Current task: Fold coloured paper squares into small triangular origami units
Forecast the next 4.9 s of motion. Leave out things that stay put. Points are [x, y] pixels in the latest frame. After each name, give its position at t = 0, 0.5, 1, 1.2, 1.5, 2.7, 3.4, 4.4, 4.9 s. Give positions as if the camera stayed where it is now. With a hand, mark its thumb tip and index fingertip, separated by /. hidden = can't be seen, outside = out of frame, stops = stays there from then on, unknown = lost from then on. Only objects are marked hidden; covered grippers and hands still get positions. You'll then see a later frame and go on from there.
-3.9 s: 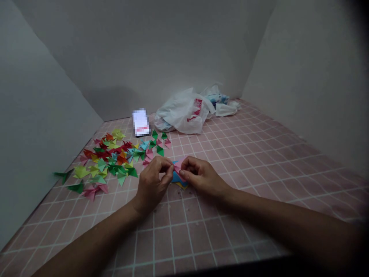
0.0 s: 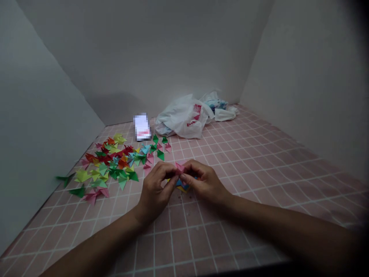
left hand: [177, 176]/[179, 175] [174, 175]/[177, 176] [172, 175]/[177, 176] [172, 176]/[179, 178] [173, 177]/[179, 179] [173, 175]/[175, 175] [177, 172]/[176, 173] [175, 172]/[172, 177] [179, 173]/[171, 168]
right hand: [179, 175]/[182, 177] [181, 175]/[179, 177] [182, 170]/[182, 177] [180, 172]/[183, 178] [181, 170]/[185, 179] [181, 177]/[177, 175] [184, 170]/[184, 175] [186, 171]/[190, 178] [184, 173]/[188, 178]

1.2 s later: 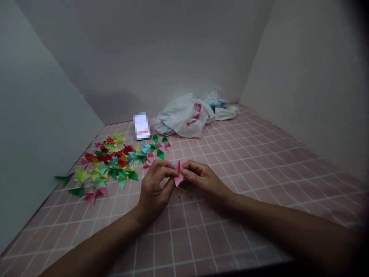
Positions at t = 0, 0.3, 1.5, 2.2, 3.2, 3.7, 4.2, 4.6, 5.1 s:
left hand: [172, 176]/[179, 177] [172, 177]/[179, 178] [173, 175]/[174, 175] [176, 172]/[176, 172] [175, 172]/[172, 177] [179, 173]/[171, 167] [181, 173]/[175, 170] [178, 170]/[171, 167] [184, 176]/[175, 171]

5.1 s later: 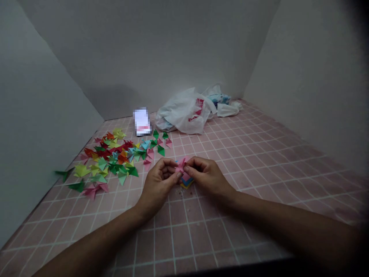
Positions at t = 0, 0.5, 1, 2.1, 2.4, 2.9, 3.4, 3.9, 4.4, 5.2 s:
pink folded origami paper: [180, 167] [180, 165] [180, 167] [178, 174] [179, 174] [178, 177] [180, 166] [180, 166] stops
left hand: [185, 172]/[176, 167] [179, 168]/[174, 166] [176, 168]/[177, 167] [174, 167]/[176, 171] [176, 168]/[175, 173] [179, 170]/[176, 174] [173, 167]/[175, 169] [177, 177]/[182, 178] [179, 168]/[171, 164] [185, 172]/[179, 169]
right hand: [183, 168]/[187, 173] [184, 167]/[182, 160] [183, 167]/[182, 165] [182, 171]/[184, 176] [183, 171]/[185, 175] [182, 174]/[185, 178] [187, 162]/[187, 164] [181, 171]/[182, 172] [180, 171]/[181, 174] [182, 173]/[184, 177]

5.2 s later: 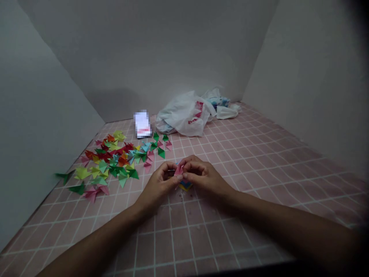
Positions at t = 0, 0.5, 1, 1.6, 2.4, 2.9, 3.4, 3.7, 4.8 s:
pink folded origami paper: [179, 171] [172, 176] [174, 181] [175, 179] [175, 176] [177, 176] [180, 169] stops
left hand: [185, 174]/[180, 171] [183, 176]/[181, 171] [181, 183]/[184, 169] [182, 183]/[185, 162] [181, 179]/[181, 159] [178, 169]/[182, 168] [183, 172]/[176, 172] [182, 172]/[177, 173] [184, 172]/[181, 173]
right hand: [182, 176]/[184, 179] [182, 174]/[182, 175] [182, 179]/[181, 181] [180, 179]/[181, 182] [180, 178]/[180, 176] [183, 170]/[184, 170] [179, 174]/[182, 172] [181, 175]/[182, 176] [181, 172]/[184, 175]

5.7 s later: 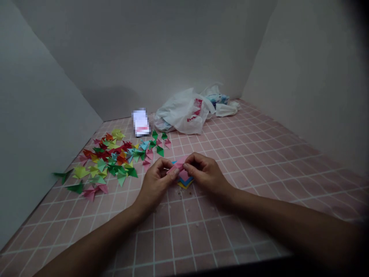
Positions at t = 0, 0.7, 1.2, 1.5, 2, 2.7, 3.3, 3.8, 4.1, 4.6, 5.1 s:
left hand: [181, 168]/[174, 170] [179, 170]/[173, 175] [177, 169]/[172, 173] [178, 165]/[176, 168] [182, 171]/[180, 178] [183, 171]/[181, 173] [182, 172]/[183, 174] [182, 170]/[180, 174] [182, 170]/[180, 173] stops

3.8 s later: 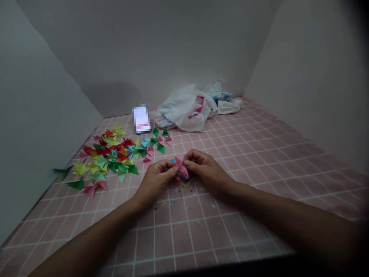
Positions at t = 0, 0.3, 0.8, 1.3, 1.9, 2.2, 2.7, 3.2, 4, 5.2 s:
left hand: [183, 167]/[181, 172] [183, 167]/[181, 170] [183, 167]/[183, 169] [181, 165]/[180, 168] [179, 163]/[178, 167] [179, 163]/[175, 166] [177, 160]/[171, 164] [177, 160]/[171, 164] [177, 162]/[172, 167] [173, 162]/[170, 164]
right hand: [183, 162]/[187, 164] [182, 162]/[183, 162] [181, 164]/[188, 169] [180, 165]/[184, 172] [179, 164]/[183, 178] [177, 170]/[183, 177] [182, 163]/[184, 174] [179, 169]/[183, 176] [182, 169]/[184, 172] [181, 170]/[185, 172]

